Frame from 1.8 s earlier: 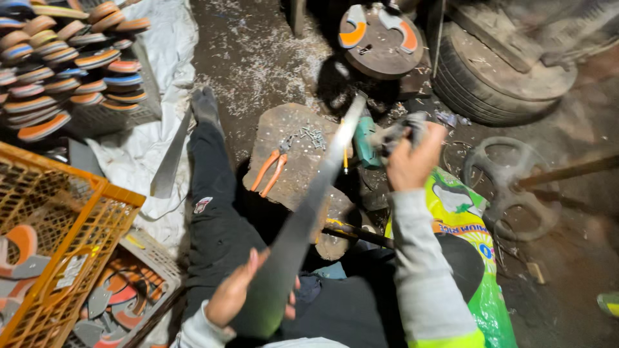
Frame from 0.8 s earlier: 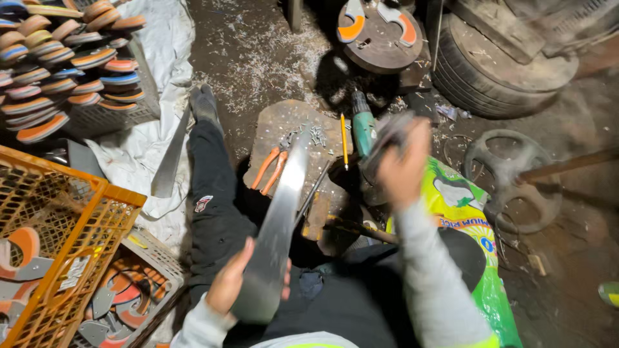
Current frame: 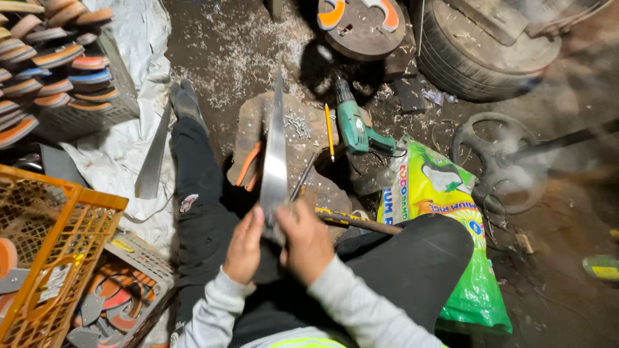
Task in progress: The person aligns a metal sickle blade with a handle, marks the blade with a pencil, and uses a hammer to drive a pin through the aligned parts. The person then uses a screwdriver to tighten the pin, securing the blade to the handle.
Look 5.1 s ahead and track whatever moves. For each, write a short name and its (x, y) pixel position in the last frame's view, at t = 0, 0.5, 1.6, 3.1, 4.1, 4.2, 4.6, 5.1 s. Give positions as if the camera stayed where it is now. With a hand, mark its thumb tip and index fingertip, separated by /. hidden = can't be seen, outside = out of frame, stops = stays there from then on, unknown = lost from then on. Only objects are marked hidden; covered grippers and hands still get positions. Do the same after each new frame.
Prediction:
long tapered steel saw blade: (275, 179) (297, 177) (280, 182) (289, 231) (287, 264) (286, 263) (201, 156) (245, 143)
dirty gray rag: (278, 230) (307, 241) (294, 241) (275, 175) (338, 205) (352, 189) (383, 152) (270, 220)
left hand: (257, 208)/(277, 205) (273, 211)/(297, 216) (258, 229)/(268, 214) (276, 227)/(294, 217) (231, 325)/(248, 313) (213, 332)/(233, 319) (174, 201)/(219, 198) (242, 181)/(263, 165)
right hand: (291, 245)/(281, 216) (324, 251)/(319, 216) (302, 242)/(301, 224) (286, 181)/(284, 163) (341, 203)/(338, 195) (362, 183)/(352, 178) (370, 172)/(374, 162) (271, 248)/(266, 223)

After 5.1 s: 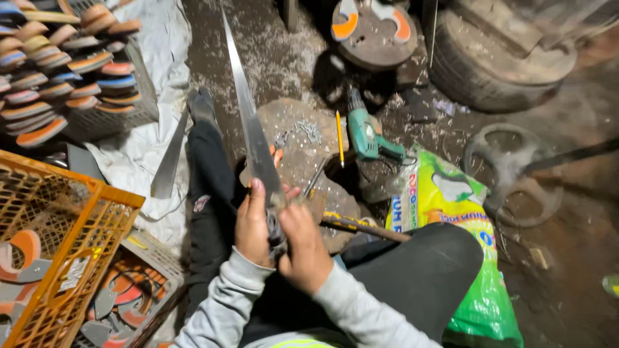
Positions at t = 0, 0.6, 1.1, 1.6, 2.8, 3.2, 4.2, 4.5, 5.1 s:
long tapered steel saw blade: (256, 145) (252, 132) (196, 147) (226, 184) (306, 215) (316, 172) (335, 140) (310, 249) (309, 249)
dirty gray rag: (279, 220) (283, 236) (390, 224) (384, 209) hidden hidden hidden hidden hidden
curved gray and orange handle: hidden hidden hidden hidden hidden (2, 259) (146, 245) (207, 259) (208, 252)
left hand: (252, 182)/(273, 167) (257, 185)/(271, 170) (221, 187)/(233, 172) (265, 214)/(263, 193) (293, 255)/(275, 196) (57, 262)/(54, 249) (135, 250)/(138, 220) (206, 252)/(219, 213) (221, 247)/(218, 210)
right hand: (278, 248)/(274, 223) (307, 253)/(294, 217) (401, 242)/(404, 214) (377, 227)/(393, 200) (299, 250)/(303, 259) (328, 170)/(318, 161) (365, 160)/(364, 159) (303, 247)/(330, 237) (299, 248)/(327, 237)

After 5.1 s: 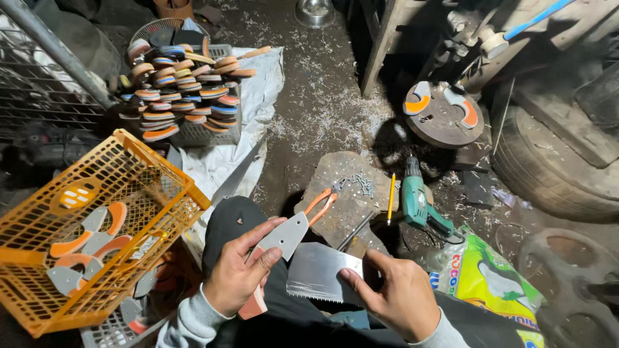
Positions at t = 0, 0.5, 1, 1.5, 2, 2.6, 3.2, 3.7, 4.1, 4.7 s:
long tapered steel saw blade: (353, 278) (377, 280) (400, 268) (405, 267) (409, 268) (412, 272) (410, 266) (407, 264) (420, 262) (427, 245)
curved gray and orange handle: (268, 256) (310, 263) (322, 264) (327, 261) (327, 265) (329, 267) (325, 261) (326, 260) (332, 265) (309, 258)
left hand: (281, 254)/(284, 224) (311, 268)/(333, 232) (321, 271)/(348, 239) (328, 262)/(353, 238) (320, 277)/(354, 240) (324, 278)/(355, 243) (324, 260)/(353, 243) (323, 262)/(351, 241) (320, 276)/(356, 241) (333, 258)/(348, 255)
right hand: (345, 274)/(371, 273) (357, 269)/(381, 262) (361, 263)/(400, 264) (366, 264)/(401, 261) (371, 266)/(415, 271) (373, 268)/(415, 274) (370, 260)/(400, 256) (369, 259)/(407, 261) (371, 266)/(416, 266) (363, 248)/(396, 240)

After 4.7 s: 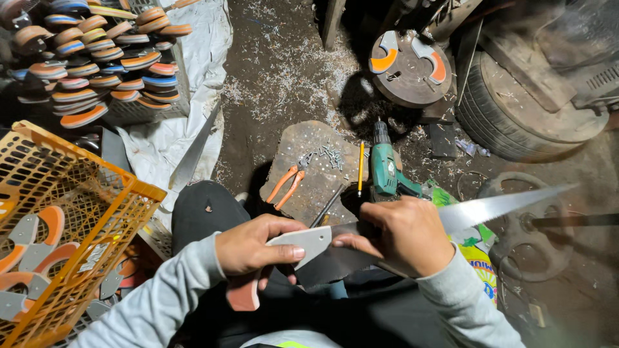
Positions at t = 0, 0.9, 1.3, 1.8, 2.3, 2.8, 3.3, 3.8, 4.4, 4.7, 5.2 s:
long tapered steel saw blade: (406, 232) (284, 136) (316, 151) (347, 171) (364, 178) (367, 180) (378, 181) (367, 180) (374, 187) stops
curved gray and orange handle: (276, 253) (225, 232) (253, 235) (270, 255) (269, 267) (267, 267) (271, 274) (275, 261) (276, 276) (284, 261) (285, 262)
yellow pencil: (361, 167) (360, 153) (408, 145) (361, 207) (342, 205) (337, 206) (335, 191) (379, 239) (311, 217) (343, 262) (346, 263)
left hand: (303, 254)/(319, 242) (236, 219)/(246, 208) (267, 216)/(277, 206) (289, 228)/(302, 219) (295, 239)/(310, 229) (294, 240)/(311, 232) (299, 245)/(314, 238) (293, 214)/(306, 236) (302, 223)/(315, 231) (301, 217)/(313, 236) (303, 215)/(317, 232)
right hand: (336, 239)/(372, 228) (364, 157)/(369, 156) (404, 156)/(415, 136) (346, 214)/(344, 205) (325, 214)/(326, 207) (323, 211)/(326, 209) (311, 212)/(325, 211) (346, 236)/(346, 227) (296, 235)/(309, 228) (325, 263)/(319, 248) (323, 263)/(314, 247)

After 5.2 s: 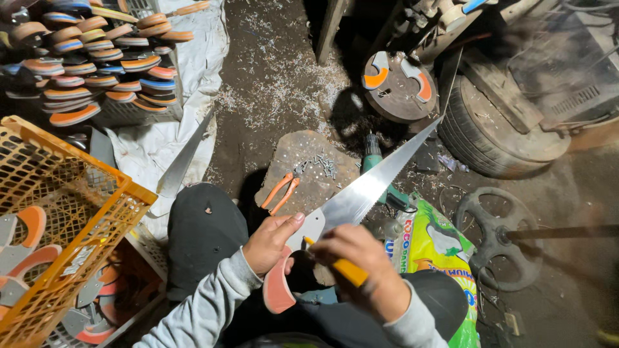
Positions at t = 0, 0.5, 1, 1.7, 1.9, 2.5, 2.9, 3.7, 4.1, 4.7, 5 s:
long tapered steel saw blade: (366, 191) (373, 189) (373, 194) (392, 258) (393, 255) (383, 248) (411, 254) (328, 246) (175, 153) (238, 245) (242, 252)
curved gray and orange handle: (283, 261) (291, 258) (283, 256) (276, 272) (250, 257) (178, 215) (301, 127) (289, 131) stops
yellow pencil: (340, 264) (351, 267) (373, 282) (387, 259) (402, 256) (408, 250) (445, 273) (369, 251) (367, 200) (340, 153) (341, 161)
left hand: (299, 217)/(312, 234) (306, 215)/(319, 233) (304, 213)/(312, 236) (294, 272)/(303, 264) (253, 257)/(261, 250) (183, 223)/(178, 196) (295, 134)/(299, 122) (305, 236)/(303, 232) (155, 176)/(155, 169) (250, 223)/(247, 223) (258, 223)/(255, 225)
right hand: (321, 262)/(314, 246) (328, 259)/(321, 243) (354, 281)/(337, 252) (357, 252)/(376, 246) (370, 243)/(386, 241) (387, 228)/(394, 232) (426, 249)/(426, 255) (357, 246)/(362, 217) (361, 210)/(367, 173) (344, 178)/(342, 150) (354, 217)/(356, 198)

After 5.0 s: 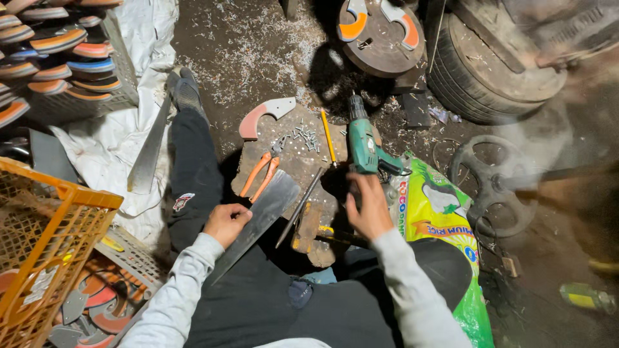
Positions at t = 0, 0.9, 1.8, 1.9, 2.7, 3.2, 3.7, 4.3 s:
long tapered steel saw blade: (237, 246) (249, 235) (242, 239) (238, 237) (243, 239) (298, 212) stops
hammer with yellow-marked handle: (329, 233) (361, 232) (445, 216) (444, 215) (428, 212) (434, 214) (416, 204) (416, 204)
dark steel punch rod: (300, 207) (323, 183) (230, 246) (229, 249) (221, 257) (245, 178) (285, 159) (285, 159)
left hand: (249, 214)/(246, 216) (314, 210)/(308, 204) (247, 249)/(221, 222) (240, 256)/(225, 228) (240, 258)/(231, 229) (255, 175)/(249, 204) (279, 132)/(279, 161) (276, 132)/(278, 163)
right hand: (350, 197)/(350, 176) (369, 247)/(377, 239) (426, 218)/(422, 228) (423, 220)/(419, 229) (410, 219)/(409, 230) (417, 220)/(411, 232) (400, 210)/(401, 217) (401, 210)/(403, 218)

